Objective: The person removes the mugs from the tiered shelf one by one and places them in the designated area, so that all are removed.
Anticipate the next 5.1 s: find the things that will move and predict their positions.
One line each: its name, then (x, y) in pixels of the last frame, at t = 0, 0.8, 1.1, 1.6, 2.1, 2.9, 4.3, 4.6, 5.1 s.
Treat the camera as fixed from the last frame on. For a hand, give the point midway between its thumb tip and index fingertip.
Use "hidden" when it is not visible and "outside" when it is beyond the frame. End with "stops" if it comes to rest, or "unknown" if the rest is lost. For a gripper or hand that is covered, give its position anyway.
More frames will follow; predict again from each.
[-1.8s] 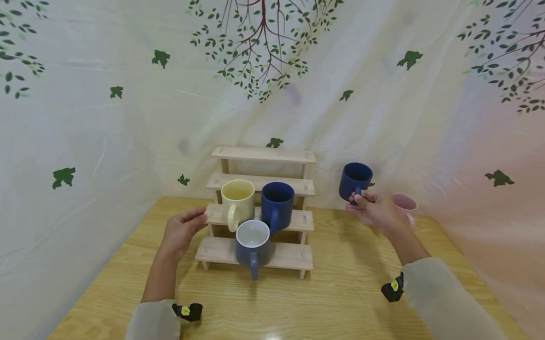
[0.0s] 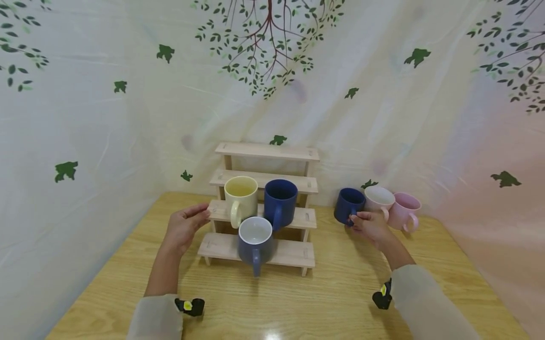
right hand: (350, 218) (350, 217) (350, 216) (349, 217) (349, 217) (350, 218) (327, 207) (316, 210) (297, 216)

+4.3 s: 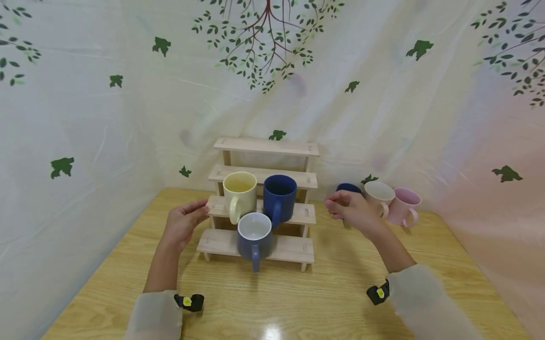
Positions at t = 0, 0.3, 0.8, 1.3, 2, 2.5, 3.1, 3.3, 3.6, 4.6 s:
large dark blue mug: (279, 196) (279, 196) (279, 196) (279, 196) (279, 197) (283, 199) (290, 203) (292, 203) (294, 204) (342, 205)
right hand: (326, 202) (315, 206) (296, 212) (283, 215) (276, 215) (287, 217) (308, 214) (311, 213) (315, 212) (362, 219)

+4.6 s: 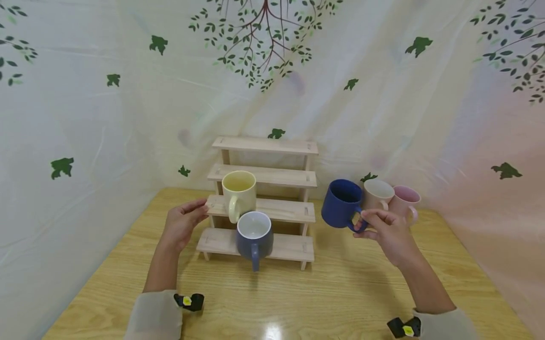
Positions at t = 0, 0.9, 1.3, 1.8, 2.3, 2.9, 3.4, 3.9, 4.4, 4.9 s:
large dark blue mug: (341, 203) (405, 214) (415, 222) (418, 234) (422, 236) stops
right hand: (361, 217) (419, 228) (429, 235) (431, 244) (436, 252) (438, 251) (439, 251) (447, 239) (421, 217) (375, 206)

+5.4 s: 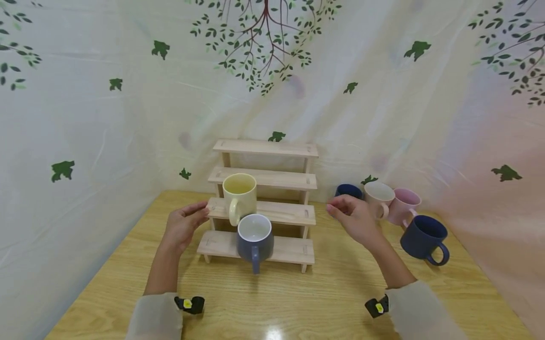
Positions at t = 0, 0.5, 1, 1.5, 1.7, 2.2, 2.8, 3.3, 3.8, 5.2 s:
pale yellow mug: (239, 195) (239, 195) (239, 195) (239, 195) (239, 195) (239, 195) (240, 194) (236, 195) (227, 198) (247, 184)
right hand: (327, 207) (293, 210) (266, 214) (245, 215) (239, 215) (233, 216) (233, 212) (229, 211) (230, 211) (269, 194)

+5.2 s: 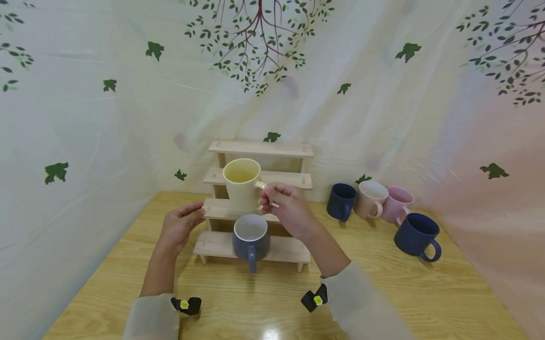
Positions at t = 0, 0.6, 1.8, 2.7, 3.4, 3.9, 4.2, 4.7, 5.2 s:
pale yellow mug: (243, 184) (284, 178) (365, 200) (383, 224) (386, 235) stops
right hand: (265, 193) (308, 187) (387, 212) (405, 233) (405, 239) (402, 246) (401, 250) stops

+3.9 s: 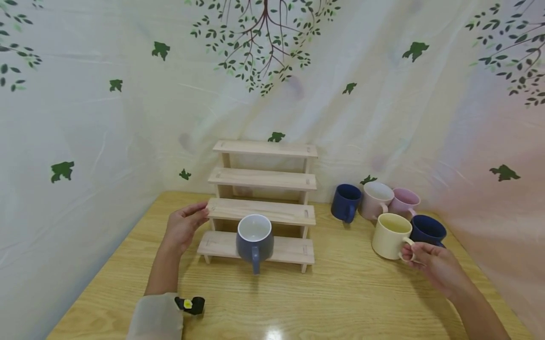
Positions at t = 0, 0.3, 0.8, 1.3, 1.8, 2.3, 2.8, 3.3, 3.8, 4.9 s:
right hand: (407, 248) (407, 253) (406, 254) (403, 251) (404, 251) (404, 251) (415, 248) (395, 229) (355, 225) (293, 248)

